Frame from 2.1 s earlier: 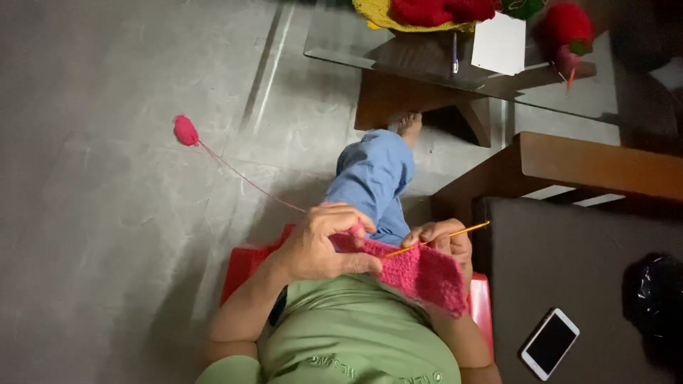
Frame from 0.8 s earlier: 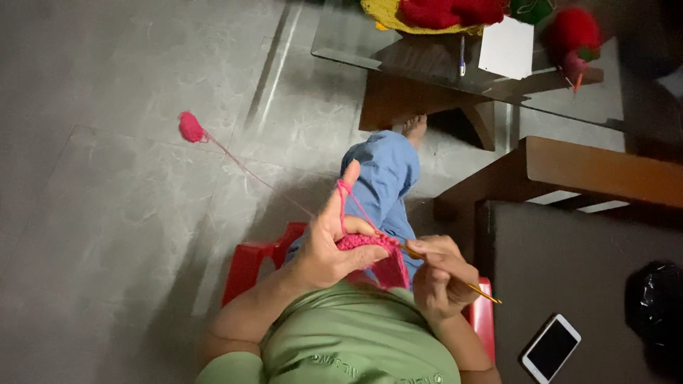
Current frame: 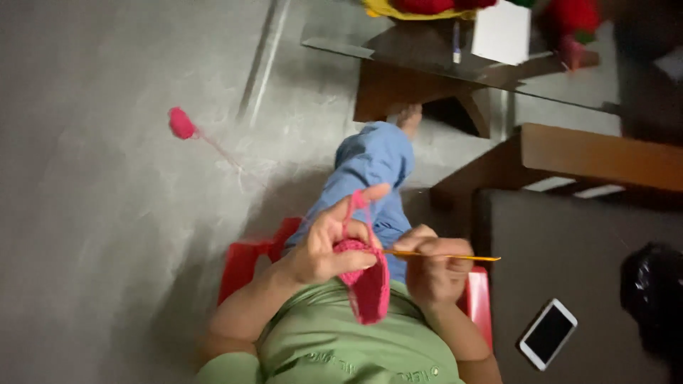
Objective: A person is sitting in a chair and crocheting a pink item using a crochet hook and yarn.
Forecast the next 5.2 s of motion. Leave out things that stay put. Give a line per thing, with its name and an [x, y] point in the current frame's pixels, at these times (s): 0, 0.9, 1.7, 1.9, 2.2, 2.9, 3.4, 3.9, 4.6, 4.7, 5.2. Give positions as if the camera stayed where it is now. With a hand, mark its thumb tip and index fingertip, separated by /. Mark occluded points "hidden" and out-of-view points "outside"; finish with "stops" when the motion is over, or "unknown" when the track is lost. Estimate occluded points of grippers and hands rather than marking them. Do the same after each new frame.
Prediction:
pink crochet piece: [366, 279] [345, 245] [356, 273] [342, 282] [374, 263] [368, 261] [365, 227] [369, 217] [362, 239] [362, 248] [380, 256]
gold crochet hook: [440, 255] [386, 268] [445, 256] [440, 263] [436, 269] [425, 256] [418, 227] [413, 205] [419, 258] [408, 260] [441, 234]
left hand: [375, 264]/[385, 189] [366, 254]/[337, 176] [370, 265]/[364, 172] [360, 265]/[381, 186] [376, 251]/[348, 165] [375, 259]/[373, 186] [382, 233]/[369, 239] [371, 214]/[360, 228] [380, 242]/[346, 160] [381, 247]/[357, 163] [376, 249]/[374, 181]
right hand: [436, 255]/[424, 252] [368, 279]/[374, 270] [450, 258]/[435, 253] [445, 263]/[432, 260] [432, 271]/[424, 262] [424, 255]/[414, 254] [355, 281]/[413, 197] [390, 220]/[399, 185] [399, 237]/[387, 228] [397, 235]/[386, 233] [444, 235]/[427, 231]

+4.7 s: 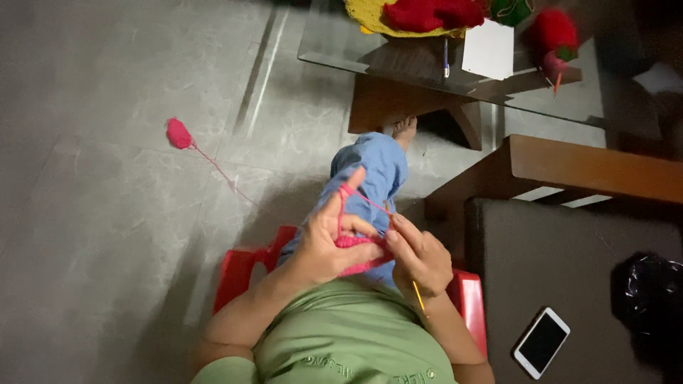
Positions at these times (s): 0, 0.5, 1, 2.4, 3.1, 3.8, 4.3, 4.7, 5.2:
pink crochet piece: [363, 252] [380, 260] [377, 261] [372, 235] [370, 209] [364, 246] [372, 256] [398, 289] [387, 261]
gold crochet hook: [408, 263] [439, 239] [444, 252] [432, 222] [424, 213] [432, 247] [415, 247] [445, 261] [431, 266]
left hand: [381, 251]/[358, 170] [377, 252]/[375, 187] [374, 249]/[374, 193] [374, 220]/[378, 180] [393, 207]/[408, 163] [371, 234]/[391, 212] [375, 238]/[397, 205] [365, 217]/[340, 234] [390, 256]/[375, 166]
right hand: [397, 240]/[386, 238] [442, 239]/[425, 236] [423, 246]/[415, 246] [424, 220]/[411, 220] [409, 201]/[408, 195] [436, 246]/[422, 247] [398, 238]/[395, 236] [437, 256]/[429, 257] [408, 254]/[410, 244]

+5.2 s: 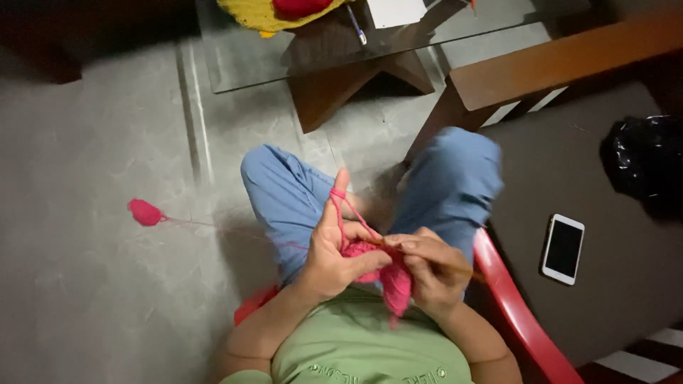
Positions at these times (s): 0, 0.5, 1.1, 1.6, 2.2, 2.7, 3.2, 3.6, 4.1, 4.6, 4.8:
pink crochet piece: [386, 272] [374, 268] [377, 279] [363, 236] [374, 263] [388, 253] [389, 255] [360, 243] [372, 266] [381, 258] [391, 263]
gold crochet hook: [429, 259] [424, 246] [455, 237] [415, 237] [427, 256] [448, 227] [451, 232] [419, 259] [427, 278] [444, 256] [433, 250]
left hand: [388, 264]/[335, 180] [389, 259]/[349, 176] [383, 267]/[386, 191] [388, 242]/[358, 183] [392, 260]/[375, 188] [383, 250]/[373, 192] [380, 248]/[379, 202] [374, 240]/[378, 220] [386, 256]/[386, 208] [379, 249]/[384, 227] [391, 256]/[391, 224]
right hand: [402, 258]/[401, 246] [408, 248]/[399, 241] [451, 241]/[434, 239] [394, 234]/[391, 232] [405, 250]/[401, 242] [443, 225]/[431, 226] [438, 230]/[429, 233] [408, 257]/[407, 252] [410, 269]/[408, 263] [428, 258]/[418, 251] [415, 249]/[407, 244]

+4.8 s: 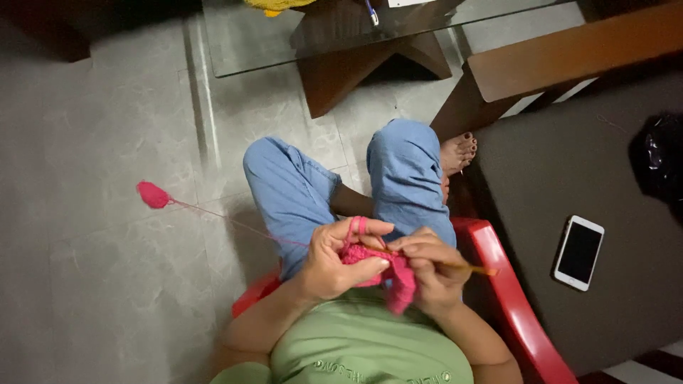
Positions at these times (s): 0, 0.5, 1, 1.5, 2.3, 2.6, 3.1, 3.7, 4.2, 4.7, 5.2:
pink crochet piece: [386, 271] [402, 295] [361, 250] [374, 258] [402, 276] [403, 282] [363, 251] [371, 269] [362, 285] [376, 268] [389, 246]
gold crochet hook: [432, 260] [455, 249] [410, 271] [456, 257] [456, 239] [446, 247] [412, 276] [412, 265] [455, 258] [422, 249] [444, 236]
left hand: [388, 263]/[390, 230] [326, 271]/[345, 279] [383, 246]/[363, 192] [384, 261]/[380, 204] [377, 240]/[365, 246] [334, 259]/[361, 220] [390, 256]/[369, 187] [392, 263]/[371, 192] [366, 263]/[385, 209] [391, 260]/[389, 215] [392, 230]/[379, 238]
right hand: [413, 259]/[406, 252] [430, 255]/[423, 255] [384, 248]/[384, 243] [438, 256]/[423, 248] [449, 238]/[436, 240] [438, 244]/[429, 244] [380, 253]/[388, 252] [400, 275]/[390, 258] [453, 263]/[429, 256] [408, 247]/[402, 243] [411, 248]/[411, 238]

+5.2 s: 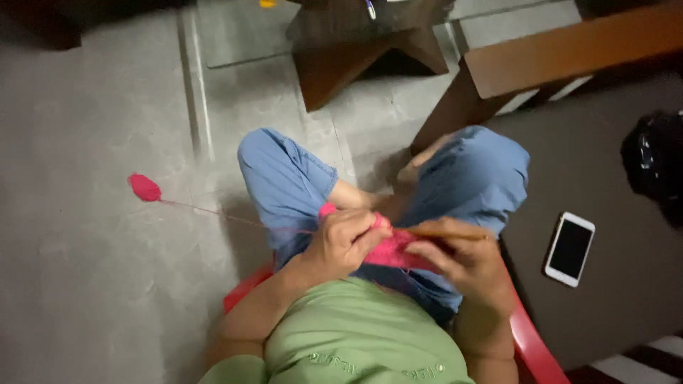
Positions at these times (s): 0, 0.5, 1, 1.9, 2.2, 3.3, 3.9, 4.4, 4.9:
pink crochet piece: [384, 244] [433, 197] [423, 205] [417, 228] [418, 230] [412, 248] [408, 248] [384, 220] [396, 249]
gold crochet hook: [440, 235] [446, 164] [478, 189] [495, 230] [478, 247] [483, 231] [479, 237] [447, 259] [484, 269]
left hand: [388, 228]/[375, 236] [413, 178]/[403, 186] [426, 191]/[413, 197] [388, 210]/[404, 226] [429, 217]/[392, 139] [407, 241]/[404, 170] [402, 238]/[393, 174] [399, 208]/[401, 175] [413, 243]/[405, 171]
right hand: [406, 246]/[407, 236] [525, 209]/[521, 193] [432, 187]/[426, 182] [465, 217]/[450, 208] [466, 261]/[443, 221] [476, 229]/[455, 227] [459, 234]/[445, 234] [417, 227]/[413, 222] [470, 261]/[449, 243]

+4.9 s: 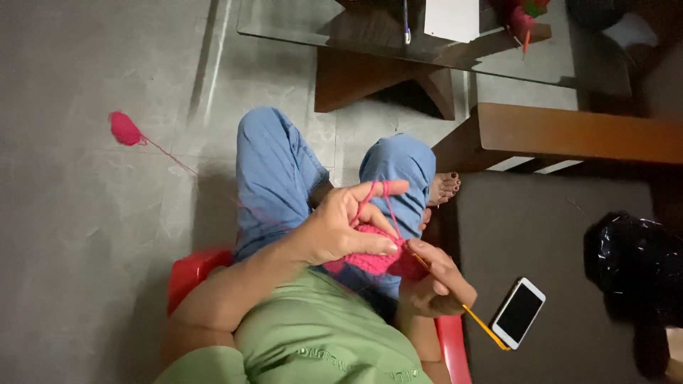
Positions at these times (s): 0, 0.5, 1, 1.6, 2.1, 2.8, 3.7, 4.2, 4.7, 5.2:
pink crochet piece: [376, 256] [379, 249] [380, 249] [383, 253] [382, 262] [423, 288] [375, 263] [378, 265] [380, 270] [366, 283]
gold crochet hook: [456, 298] [439, 267] [427, 263] [442, 262] [464, 258] [480, 259] [425, 266] [469, 267] [467, 270] [462, 268]
left hand: [393, 255]/[405, 185] [403, 258]/[415, 199] [402, 260]/[405, 180] [398, 257]/[408, 190] [392, 244]/[415, 210] [374, 245]/[344, 255] [408, 257]/[382, 163] [399, 266]/[388, 161] [396, 263]/[398, 167] [392, 266]/[416, 197]
right hand: [445, 287]/[428, 265] [432, 264]/[426, 251] [408, 261]/[414, 255] [436, 264]/[426, 251] [462, 260]/[442, 250] [478, 259]/[466, 265] [422, 257]/[408, 249] [465, 271]/[445, 258] [463, 268]/[447, 258] [461, 271]/[444, 262]

